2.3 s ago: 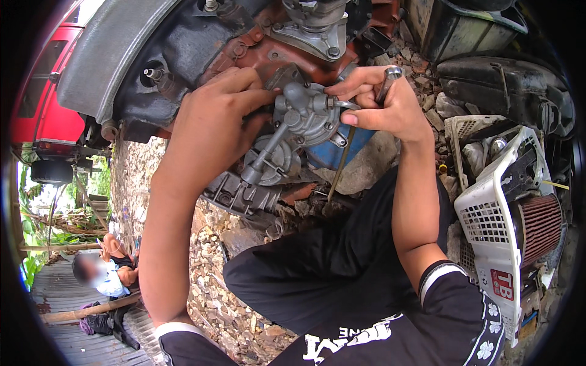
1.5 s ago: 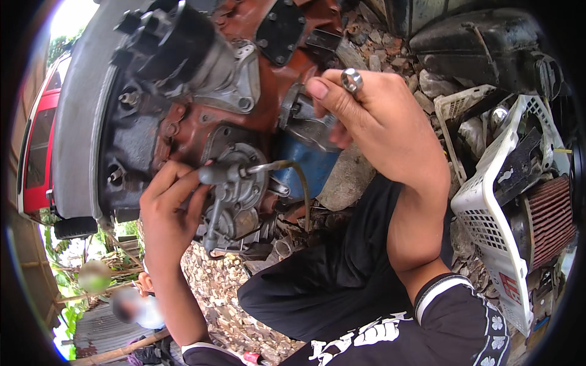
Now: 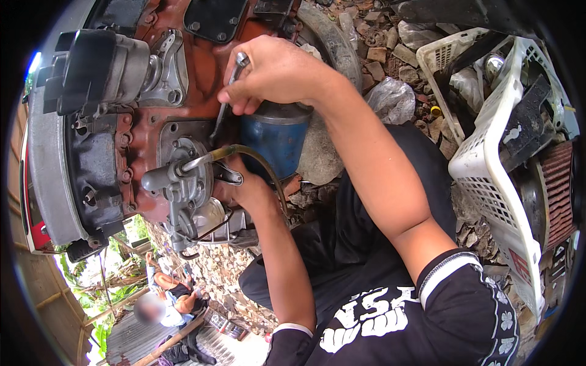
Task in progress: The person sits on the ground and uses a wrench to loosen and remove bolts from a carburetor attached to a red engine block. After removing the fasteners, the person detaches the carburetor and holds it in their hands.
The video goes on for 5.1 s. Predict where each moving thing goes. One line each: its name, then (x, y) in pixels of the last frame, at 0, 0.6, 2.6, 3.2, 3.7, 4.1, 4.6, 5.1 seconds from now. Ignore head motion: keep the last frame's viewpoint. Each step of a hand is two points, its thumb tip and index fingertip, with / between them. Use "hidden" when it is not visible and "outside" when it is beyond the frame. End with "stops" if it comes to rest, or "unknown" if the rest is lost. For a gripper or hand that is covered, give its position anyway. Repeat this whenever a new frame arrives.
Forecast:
silver combination wrench: (227, 99) (241, 128) (243, 84) (239, 86) (227, 88) (226, 86) (220, 92) (209, 108)
left hand: (227, 147)/(228, 141) (225, 143)/(217, 140) (226, 120)/(245, 115) (212, 123)/(227, 106) (218, 131)/(239, 117) (234, 123)/(235, 116) (254, 121)/(236, 116) (260, 121)/(238, 116)
right hand: (224, 92)/(233, 87) (266, 135)/(266, 123) (240, 89)/(256, 57) (230, 87)/(250, 57) (218, 90)/(234, 71) (220, 86)/(231, 69) (206, 79)/(222, 84) (194, 113)/(213, 103)

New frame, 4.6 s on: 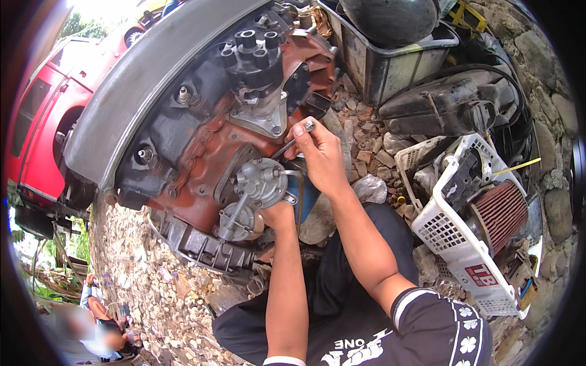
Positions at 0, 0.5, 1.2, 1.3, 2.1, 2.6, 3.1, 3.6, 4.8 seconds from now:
right hand: (289, 131)/(290, 140) (284, 146)/(288, 148) (313, 128)/(308, 135) (310, 128)/(308, 134) (314, 128)/(308, 135) (294, 140)/(298, 143) (316, 128)/(308, 134) (295, 140)/(299, 144) (318, 127)/(313, 132)

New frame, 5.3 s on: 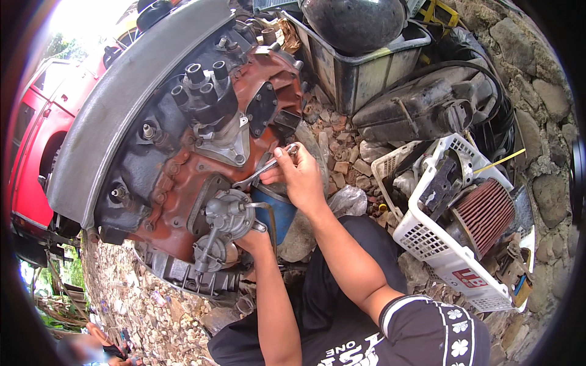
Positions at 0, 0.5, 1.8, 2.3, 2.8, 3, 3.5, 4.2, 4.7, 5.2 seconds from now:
silver combination wrench: (266, 167) (253, 177) (261, 174) (260, 173) (267, 169) stops
left hand: (241, 204)/(237, 196) (239, 209)/(232, 201) (239, 205)/(233, 195) (250, 206)/(230, 196) (245, 203)/(241, 196) (251, 203)/(239, 194) (254, 207)/(243, 197) (248, 203)/(243, 194) stops
right hand: (278, 149)/(277, 156) (250, 174)/(258, 174) (265, 164)/(266, 165) (258, 167)/(263, 168) (277, 150)/(274, 158) (270, 156)/(270, 161) (286, 149)/(281, 153) (273, 157)/(273, 158) (271, 154)/(269, 158) (274, 152)/(272, 154)

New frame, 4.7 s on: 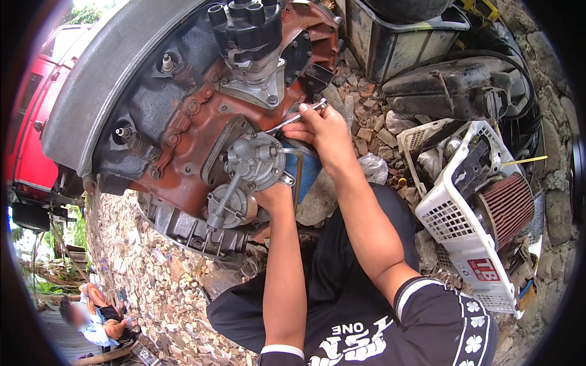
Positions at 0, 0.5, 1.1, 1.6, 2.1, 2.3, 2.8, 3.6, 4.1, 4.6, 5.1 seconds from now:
silver combination wrench: (294, 119) (297, 118) (297, 124) (293, 118) (309, 123) (298, 116) (291, 119) (284, 119) (292, 118) (295, 124) (296, 126)
left hand: (264, 157)/(262, 149) (263, 155)/(263, 148) (262, 155)/(255, 147) (263, 156)/(262, 149) (255, 155)/(249, 146) (256, 154)/(255, 147) (254, 152)/(261, 148) (259, 154)/(251, 146) (261, 154)/(258, 144) (264, 156)/(256, 147) (277, 157)/(252, 142)
right hand: (301, 104)/(298, 109) (305, 103)/(302, 106) (294, 116)/(296, 119) (307, 99)/(301, 107) (320, 98)/(308, 110) (310, 95)/(301, 106) (305, 102)/(297, 111) (286, 111)/(289, 113) (300, 106)/(299, 110) (290, 119)/(295, 116) (285, 126)/(291, 123)

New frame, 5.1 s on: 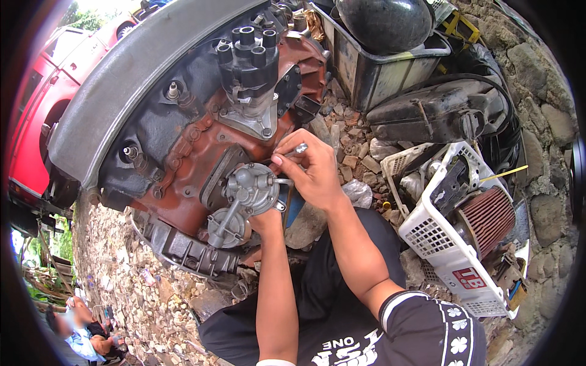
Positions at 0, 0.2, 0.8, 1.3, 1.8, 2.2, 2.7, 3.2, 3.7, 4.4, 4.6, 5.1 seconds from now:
silver combination wrench: (288, 155) (309, 144) (300, 144) (303, 141) (314, 153) (289, 148) (289, 147) (295, 164) (284, 141) (280, 144) (273, 144) (270, 145)
left hand: (268, 183)/(245, 168) (265, 178)/(245, 167) (238, 181)/(236, 171) (251, 176)/(237, 168) (258, 186)/(249, 178) (266, 205)/(279, 196) (253, 205)/(267, 182) (249, 252)/(254, 217) (227, 241)/(241, 224) (219, 245)/(227, 219) (215, 242)/(208, 219) (219, 250)/(209, 218)
right hand: (278, 155)/(284, 152) (315, 132)/(315, 132) (313, 128)/(309, 129) (321, 125)/(314, 127) (313, 124)/(305, 131) (268, 159)/(270, 154) (263, 162)/(267, 156) (260, 162)/(269, 152) (264, 160)/(284, 126) (255, 168)/(275, 117) (254, 167)/(279, 117) (249, 169)/(277, 123)

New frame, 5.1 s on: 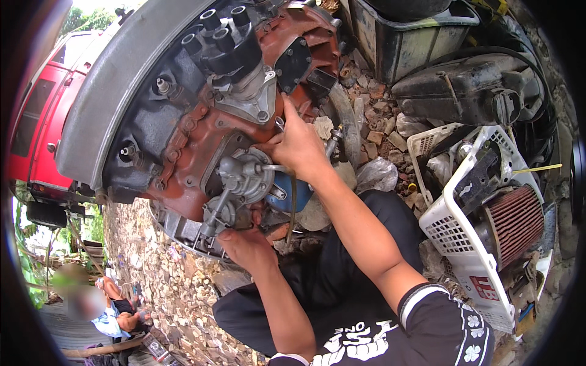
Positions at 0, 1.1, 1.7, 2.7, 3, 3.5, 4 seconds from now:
silver combination wrench: (280, 125) (287, 124) (289, 124) (293, 119) (296, 121) stops
left hand: (220, 239)/(217, 204) (269, 191)/(264, 176) (284, 177)/(275, 170) (290, 182)/(282, 174) (291, 183)/(283, 174) (291, 191)/(291, 183) (291, 180)/(290, 179)
right hand: (257, 152)/(287, 101) (262, 151)/(278, 99) (262, 149)/(281, 100) (265, 147)/(285, 99) (266, 147)/(276, 108) (271, 144)/(278, 110) (278, 142)/(278, 109)

